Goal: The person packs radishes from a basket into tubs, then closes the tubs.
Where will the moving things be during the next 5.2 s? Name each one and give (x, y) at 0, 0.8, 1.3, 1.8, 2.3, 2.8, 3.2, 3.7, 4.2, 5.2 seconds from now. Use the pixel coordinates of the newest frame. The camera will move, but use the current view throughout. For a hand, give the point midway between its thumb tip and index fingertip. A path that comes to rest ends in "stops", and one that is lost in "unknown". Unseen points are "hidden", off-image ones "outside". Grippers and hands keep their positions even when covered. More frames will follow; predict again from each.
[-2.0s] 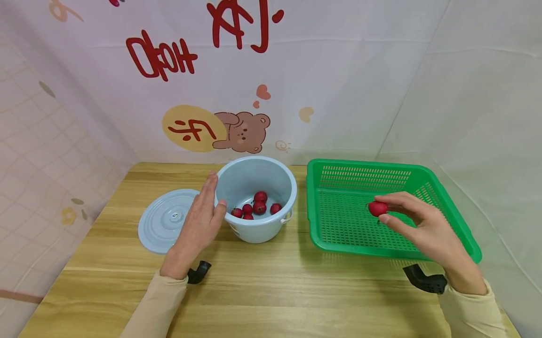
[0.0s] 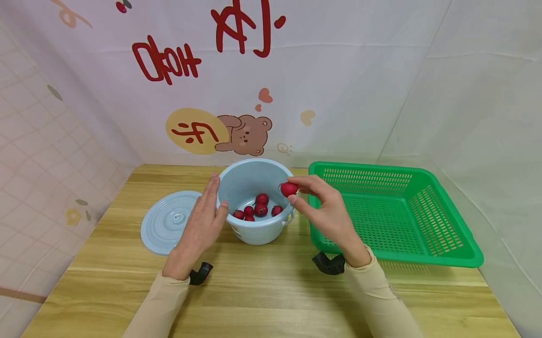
small red radish: (289, 190) (267, 192) (258, 197) (248, 201) stops
right hand: (290, 192) (266, 194) (267, 196) (272, 199) (255, 212) (222, 232) (199, 241) (192, 234) (195, 223) (201, 221)

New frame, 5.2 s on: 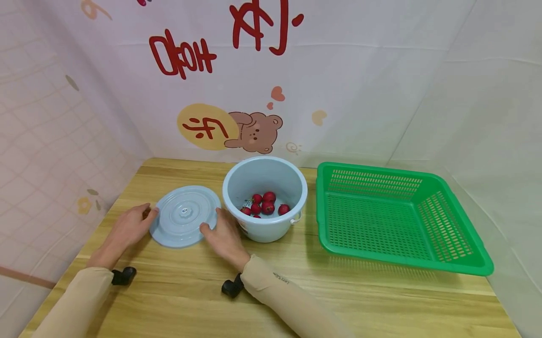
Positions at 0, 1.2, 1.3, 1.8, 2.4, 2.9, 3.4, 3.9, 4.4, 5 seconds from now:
round light blue lid: (185, 215) (176, 218) (172, 218) (166, 218) (159, 214) (155, 211) (161, 206) (169, 203) (178, 200) (193, 196)
left hand: (150, 207) (140, 209) (137, 211) (130, 213) (121, 206) (114, 201) (118, 195) (126, 192) (134, 190) (146, 187)
right hand: (209, 216) (208, 214) (206, 214) (200, 213) (194, 213) (192, 213) (195, 211) (205, 209) (215, 207) (234, 202)

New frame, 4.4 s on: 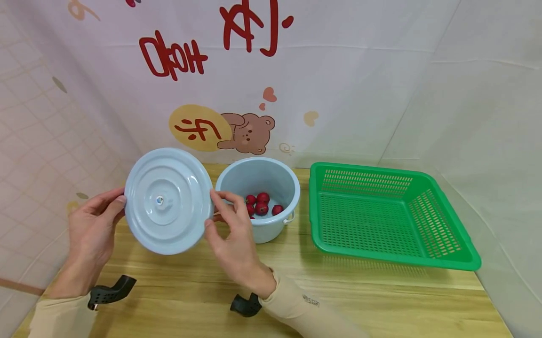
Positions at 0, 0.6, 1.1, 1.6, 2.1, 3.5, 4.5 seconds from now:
round light blue lid: (169, 201) (183, 197) (199, 194) (212, 190) (227, 186) (253, 181) (257, 185)
left hand: (125, 192) (137, 189) (149, 185) (162, 183) (176, 182) (203, 182) (213, 188)
right hand: (207, 208) (226, 203) (243, 198) (258, 194) (274, 190) (299, 182) (301, 184)

